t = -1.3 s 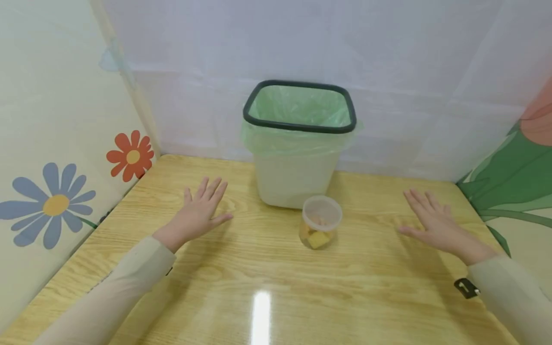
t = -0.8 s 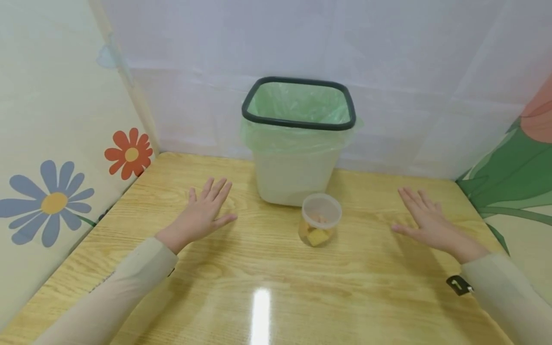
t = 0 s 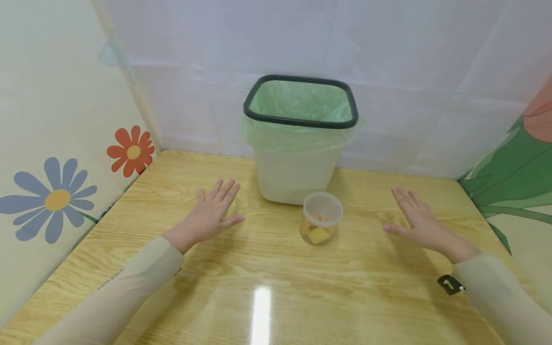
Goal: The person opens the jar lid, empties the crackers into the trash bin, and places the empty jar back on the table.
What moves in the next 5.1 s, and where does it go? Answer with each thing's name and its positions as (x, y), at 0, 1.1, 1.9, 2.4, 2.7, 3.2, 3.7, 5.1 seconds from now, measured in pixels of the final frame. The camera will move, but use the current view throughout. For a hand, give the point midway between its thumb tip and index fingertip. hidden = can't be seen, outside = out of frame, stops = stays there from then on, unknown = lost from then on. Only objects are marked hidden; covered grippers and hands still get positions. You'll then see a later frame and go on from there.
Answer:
right hand: (379, 206) (366, 207) (360, 210) (353, 212) (351, 212) (345, 214) (340, 215) (328, 221)

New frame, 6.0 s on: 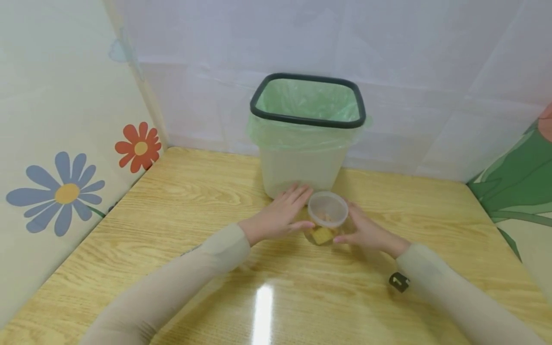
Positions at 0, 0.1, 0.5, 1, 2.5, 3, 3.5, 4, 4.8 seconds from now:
left hand: (303, 206) (304, 206) (312, 207) (324, 208) (331, 214) stops

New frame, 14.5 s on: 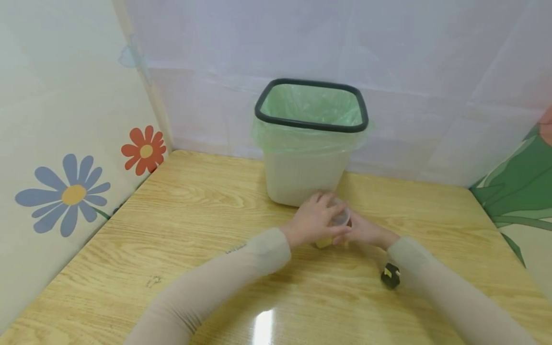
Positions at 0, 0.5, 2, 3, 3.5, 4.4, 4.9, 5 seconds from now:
left hand: (339, 216) (340, 214) (337, 214) (332, 222) (331, 227) (335, 226) stops

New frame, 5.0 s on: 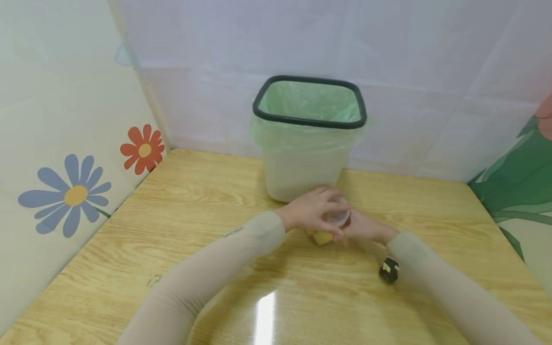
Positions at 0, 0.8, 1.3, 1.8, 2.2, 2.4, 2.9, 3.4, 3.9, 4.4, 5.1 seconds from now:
translucent round jar lid: (333, 211) (332, 211) (332, 208) (329, 205) (324, 204) (320, 204) (311, 203) (305, 203) (297, 202) (293, 202) (285, 204)
left hand: (336, 222) (336, 219) (337, 215) (337, 211) (332, 210) (329, 210) (320, 209) (314, 207) (305, 207) (300, 206) (291, 208)

